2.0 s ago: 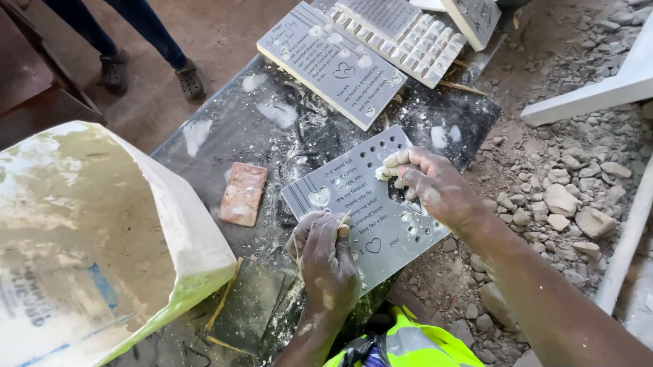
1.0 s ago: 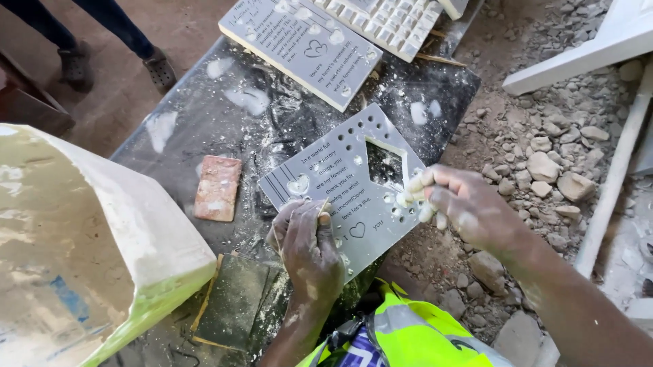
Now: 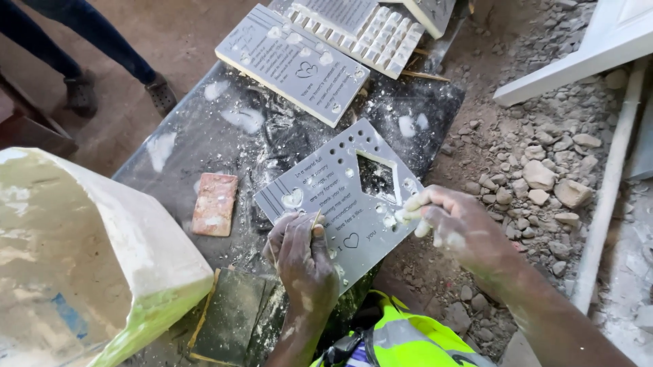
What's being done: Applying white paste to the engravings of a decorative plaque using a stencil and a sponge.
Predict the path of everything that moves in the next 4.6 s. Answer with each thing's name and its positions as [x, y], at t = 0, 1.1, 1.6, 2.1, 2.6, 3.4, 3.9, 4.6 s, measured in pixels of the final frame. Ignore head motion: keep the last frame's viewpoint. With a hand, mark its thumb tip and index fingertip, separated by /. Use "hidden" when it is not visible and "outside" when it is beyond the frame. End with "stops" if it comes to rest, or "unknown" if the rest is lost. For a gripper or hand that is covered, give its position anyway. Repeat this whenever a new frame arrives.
right hand: [421, 211]/[409, 214] [411, 249]/[405, 232] [437, 204]/[421, 209] [427, 239]/[417, 226] [425, 204]/[412, 214] [446, 209]/[433, 205] [429, 224]/[423, 212] [369, 147]/[358, 150]

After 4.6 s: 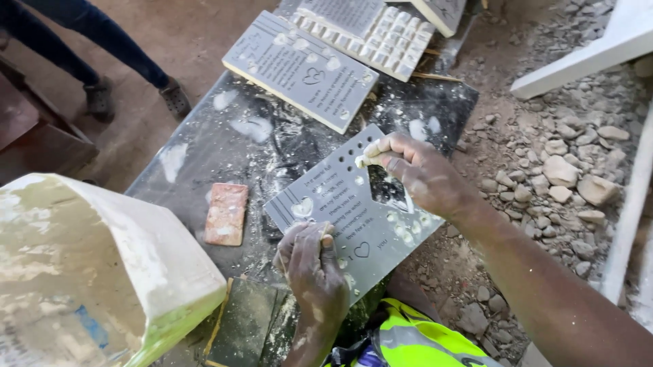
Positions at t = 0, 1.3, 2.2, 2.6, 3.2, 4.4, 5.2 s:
right hand: [380, 158]/[369, 160] [358, 183]/[357, 171] [344, 184]/[338, 164] [343, 176]/[339, 157] [372, 141]/[365, 137] [362, 162]/[357, 149] [385, 138]/[369, 139]

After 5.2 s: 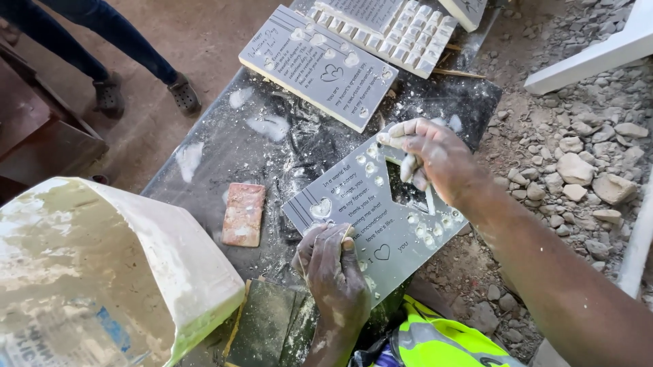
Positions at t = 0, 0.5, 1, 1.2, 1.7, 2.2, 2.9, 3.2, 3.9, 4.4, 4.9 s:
thin wooden stick: [348, 232] [346, 233] [348, 231] [349, 230] [349, 233] [353, 224] [357, 220] [353, 224] [345, 235] stops
left hand: [346, 239]/[350, 230] [346, 240]/[341, 236] [345, 238]/[350, 232] [347, 238]/[352, 231] [350, 240]/[351, 238] [347, 240]/[349, 247] [350, 247]/[353, 243] [347, 249]/[336, 235] [344, 243]/[345, 249] [343, 237]/[345, 230] [342, 238]/[345, 229]
right hand: [407, 139]/[390, 140] [396, 132]/[387, 128] [393, 157]/[385, 148] [402, 133]/[394, 136] [383, 115]/[370, 108] [100, 310]/[110, 301] [173, 293]/[171, 290] [114, 312]/[97, 307] [303, 130]/[289, 147] [420, 156]/[408, 119] [396, 158]/[387, 142]

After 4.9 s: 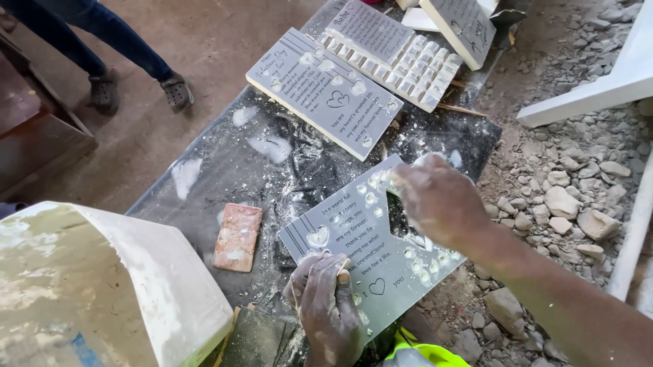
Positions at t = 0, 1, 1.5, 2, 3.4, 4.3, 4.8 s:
right hand: [400, 189]/[392, 172] [394, 199]/[387, 175] [406, 165]/[388, 173] [415, 166]/[410, 159] [421, 154]/[401, 162] [437, 163]/[426, 159] [425, 178]/[411, 175]

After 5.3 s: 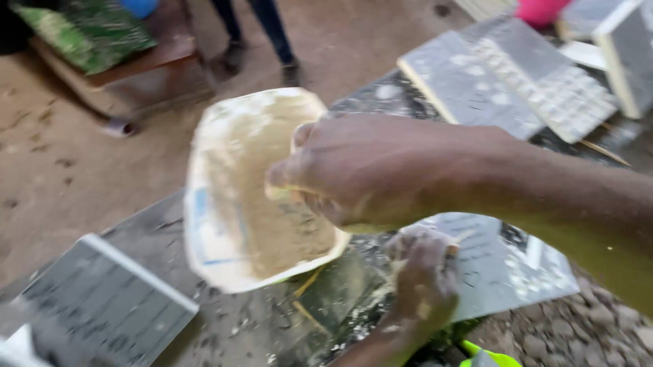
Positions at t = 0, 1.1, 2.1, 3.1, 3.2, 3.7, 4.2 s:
thin wooden stick: hidden [463, 238] [450, 242] [446, 243] stops
left hand: [452, 249]/[449, 257] [446, 252]/[443, 244] stops
right hand: [308, 203]/[278, 194] [288, 135]/[285, 177] [553, 215]/[555, 187] [553, 204]/[546, 183] [566, 203]/[573, 181] [553, 200]/[556, 177] [559, 211]/[549, 199]

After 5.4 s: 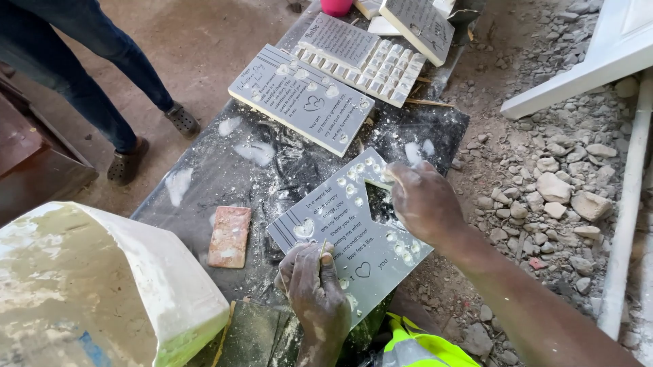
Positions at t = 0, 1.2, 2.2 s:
thin wooden stick: [324, 247] [322, 242] [352, 276]
left hand: [323, 254]/[328, 247] [326, 253]/[326, 249] [338, 297]/[347, 285]
right hand: [393, 190]/[389, 171] [427, 187]/[413, 186] [438, 203]/[429, 196]

